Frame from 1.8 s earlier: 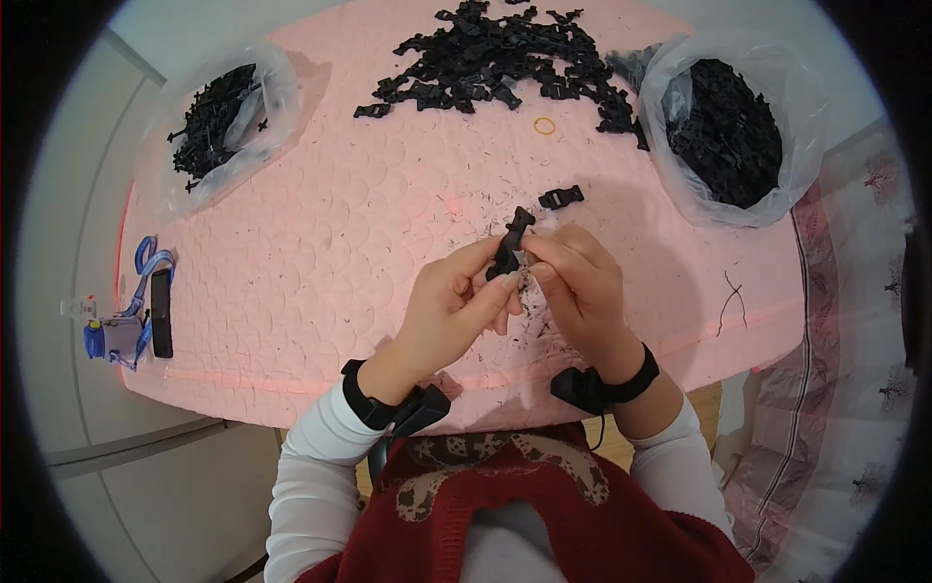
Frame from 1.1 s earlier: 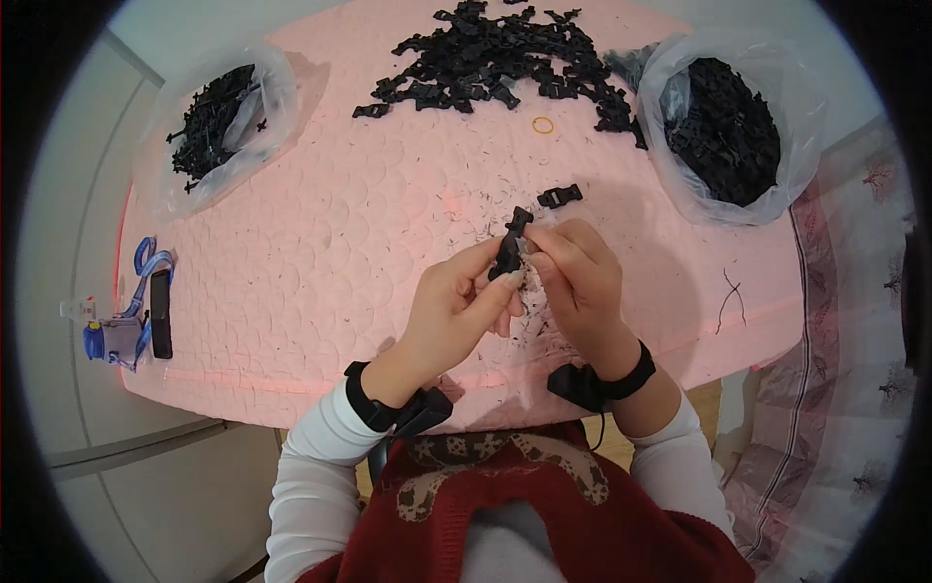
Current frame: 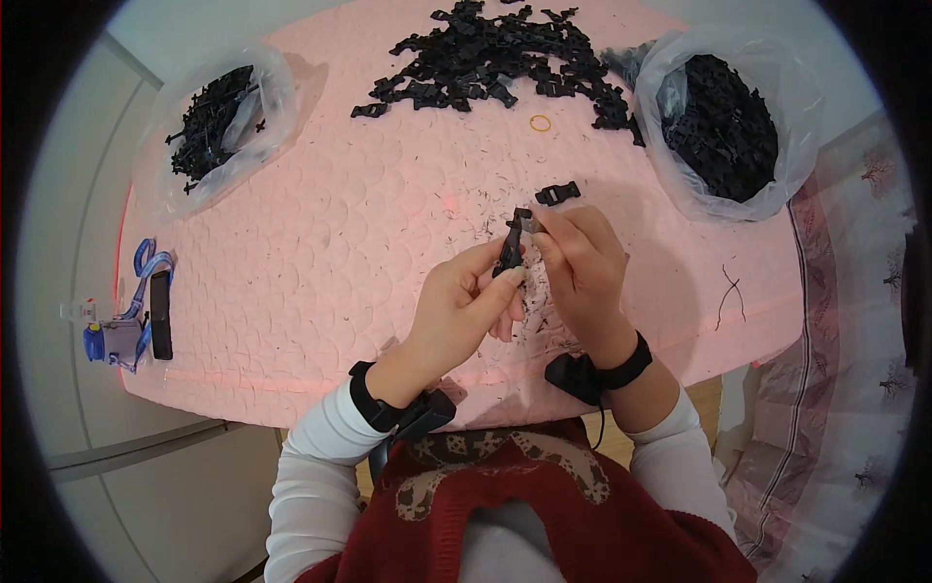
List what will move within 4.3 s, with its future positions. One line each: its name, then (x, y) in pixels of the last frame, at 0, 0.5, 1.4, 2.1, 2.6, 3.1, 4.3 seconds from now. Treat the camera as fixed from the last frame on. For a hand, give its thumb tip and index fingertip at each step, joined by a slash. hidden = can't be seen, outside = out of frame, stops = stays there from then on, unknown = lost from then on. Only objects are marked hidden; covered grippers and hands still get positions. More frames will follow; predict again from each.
metal utility knife: (533, 227) (527, 248) (569, 241) (549, 249) (532, 256) (527, 257) hidden
left hand: (514, 272)/(525, 248) (512, 272)/(521, 248) (510, 274)/(509, 247) (512, 278)/(511, 245) (509, 277)/(507, 235) (509, 278)/(505, 233) (514, 273)/(521, 245)
right hand: (539, 235)/(541, 212) (535, 251)/(527, 231) (541, 240)/(531, 235) (538, 238)/(527, 227) (534, 265)/(526, 243) (531, 264)/(523, 242) (547, 242)/(537, 222)

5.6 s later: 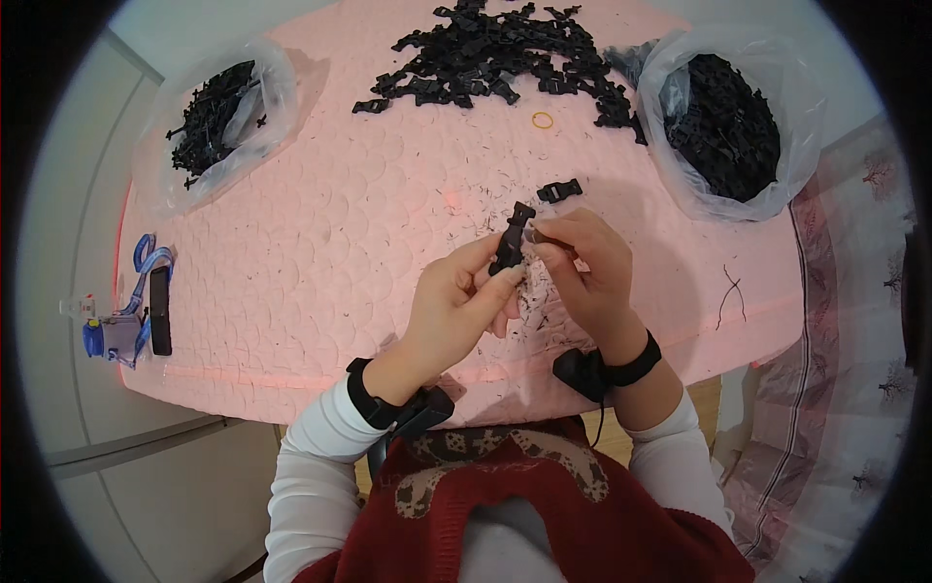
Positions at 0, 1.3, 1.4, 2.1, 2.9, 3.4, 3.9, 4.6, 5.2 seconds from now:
black plastic buckle: (513, 239) (531, 243) (530, 244) (518, 257) (524, 250) (519, 244) (526, 243) (518, 249) (514, 257)
metal utility knife: (539, 236) (572, 244) (572, 244) (569, 247) (581, 243) (584, 244) (580, 242) (575, 256) (574, 257)
left hand: (516, 272)/(527, 248) (520, 264)/(534, 288) (523, 266)/(535, 289) (499, 270)/(522, 298) (517, 281)/(513, 280) (509, 262)/(504, 249) (491, 236)/(520, 249) (473, 225)/(509, 239) (470, 221)/(484, 246)
right hand: (543, 245)/(542, 226) (538, 244)/(525, 225) (537, 243)/(525, 225) (554, 231)/(530, 218) (558, 229)/(535, 223) (557, 230)/(537, 225) (556, 227)/(535, 218) (554, 222)/(534, 224) (547, 230)/(528, 226)

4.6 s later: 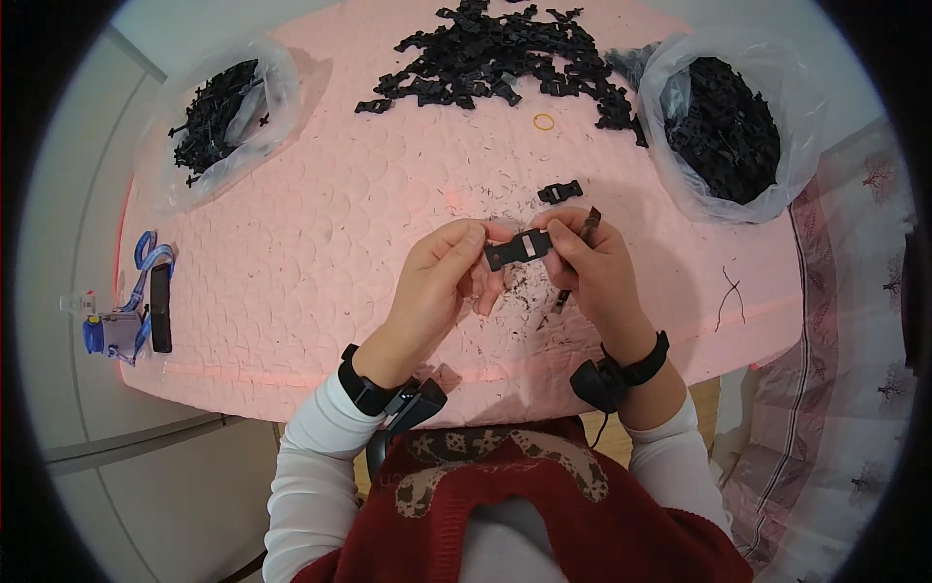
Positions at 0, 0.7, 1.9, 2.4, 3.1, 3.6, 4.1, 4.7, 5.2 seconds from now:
black plastic buckle: (559, 191) (559, 191) (559, 191) (559, 191) (559, 194) (537, 236) (535, 244) (492, 215) (494, 217)
metal utility knife: (575, 257) (574, 258) (568, 251) (594, 245) (629, 185) (575, 226) (575, 225) (528, 239) (510, 253)
left hand: (474, 225)/(509, 239) (471, 221)/(484, 246) (499, 273)/(521, 270) (486, 248)/(511, 243) (560, 189)/(545, 172) (524, 251)/(537, 250) (517, 266)/(535, 263) (485, 245)/(495, 234) (486, 250)/(489, 232)
right hand: (554, 222)/(535, 225) (547, 230)/(529, 227) (535, 244)/(516, 237) (582, 207)/(566, 206) (614, 179)/(605, 174) (546, 225)/(530, 219) (545, 229)/(530, 221) (540, 248)/(526, 217) (531, 259)/(513, 234)

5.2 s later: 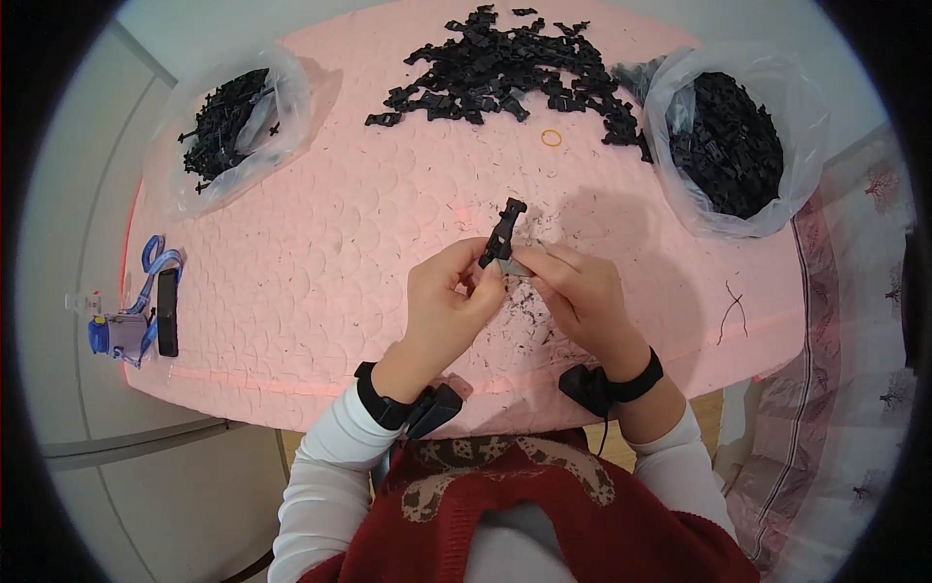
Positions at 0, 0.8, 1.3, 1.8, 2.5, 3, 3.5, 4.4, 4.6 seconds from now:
metal utility knife: (518, 270) (518, 265) (519, 262) (527, 254) (544, 237) (539, 256) (538, 246) (566, 217) (539, 248)
right hand: (538, 275)/(522, 251) (536, 271)/(522, 245) (539, 267)/(525, 240) (544, 261)/(530, 235) (564, 250)/(545, 225) (553, 264)/(536, 242) (554, 254)/(539, 228) (567, 234)/(559, 208) (553, 255)/(540, 230)

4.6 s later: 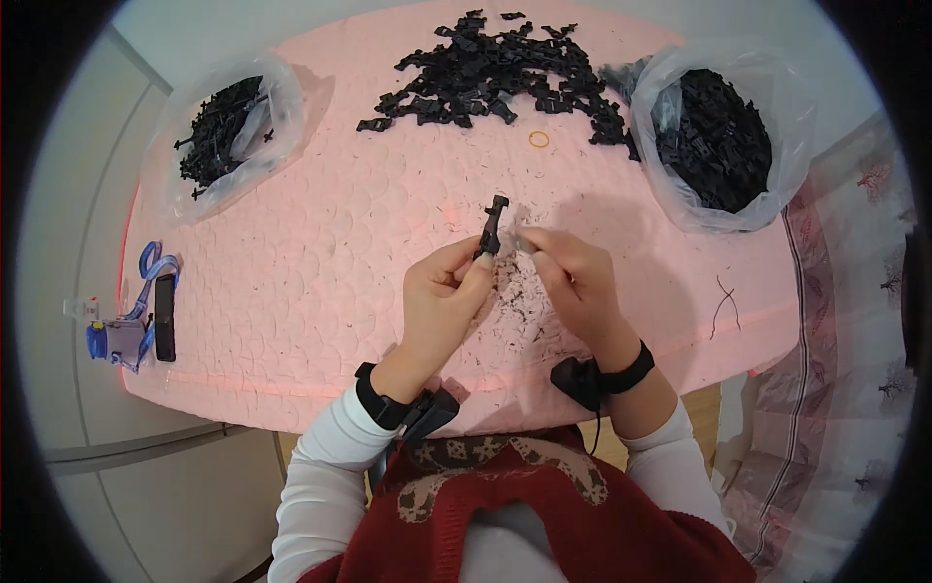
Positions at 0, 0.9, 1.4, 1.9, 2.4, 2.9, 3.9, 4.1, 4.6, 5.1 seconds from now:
black plastic buckle: (491, 229) (520, 249) (504, 264) (491, 268) (487, 276) (488, 280) (513, 276) (508, 277) stops
metal utility knife: (527, 245) (572, 235) (560, 275) (524, 282) (517, 288) (516, 287) (565, 254) (574, 249) (558, 258) (558, 267)
left hand: (487, 257)/(496, 241) (505, 279)/(506, 247) (515, 278)/(513, 237) (510, 293)/(509, 247) (521, 301)/(508, 255) (521, 298)/(498, 275) (510, 267)/(523, 289) (499, 258)/(519, 288) stops
right hand: (541, 251)/(527, 227) (557, 242)/(546, 235) (535, 266)/(535, 260) (525, 284)/(522, 273) (521, 290)/(516, 278) (518, 289)/(513, 277) (546, 249)/(537, 258) (553, 238)/(544, 248) (533, 261)/(522, 270) (531, 262)/(518, 268)

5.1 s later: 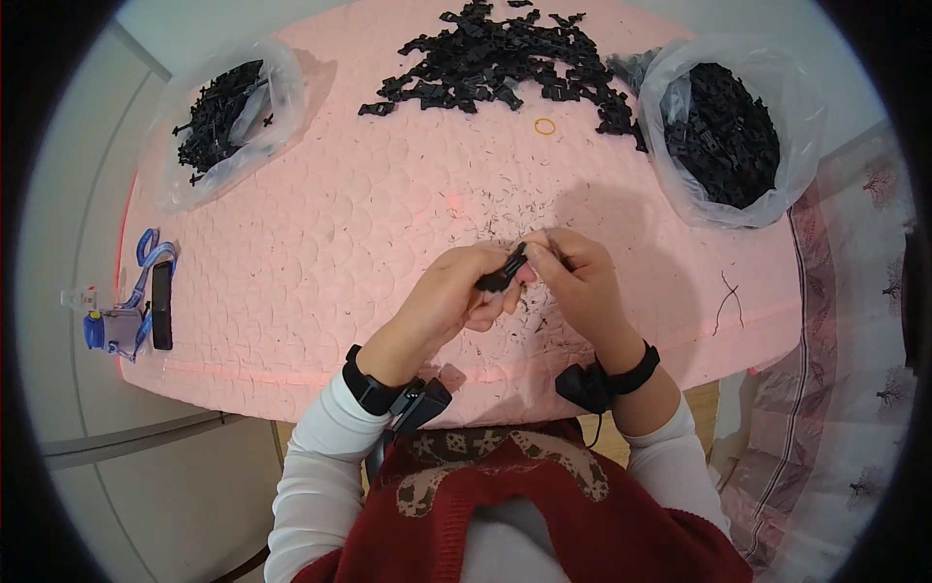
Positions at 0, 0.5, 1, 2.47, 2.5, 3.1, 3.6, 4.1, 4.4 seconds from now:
black plastic buckle: (504, 270) (531, 260) (506, 230) (508, 233) (508, 233) (506, 230) (509, 235) (515, 241) (516, 242)
metal utility knife: (562, 258) (582, 246) hidden (527, 253) (527, 253) (527, 250) (532, 250) (540, 238) (537, 239)
left hand: (498, 253)/(525, 279) (507, 273)/(545, 267) (491, 262)/(519, 231) (496, 269)/(505, 224) (497, 270)/(506, 224) (496, 268)/(503, 222) (500, 272)/(504, 224) (506, 277)/(513, 231) (506, 277)/(515, 236)
right hand: (534, 252)/(521, 258) (558, 241)/(542, 233) (549, 243)/(534, 222) (536, 259)/(527, 232) (536, 259)/(528, 231) (538, 258)/(529, 229) (540, 257)/(532, 231) (548, 246)/(543, 222) (548, 246)/(544, 222)

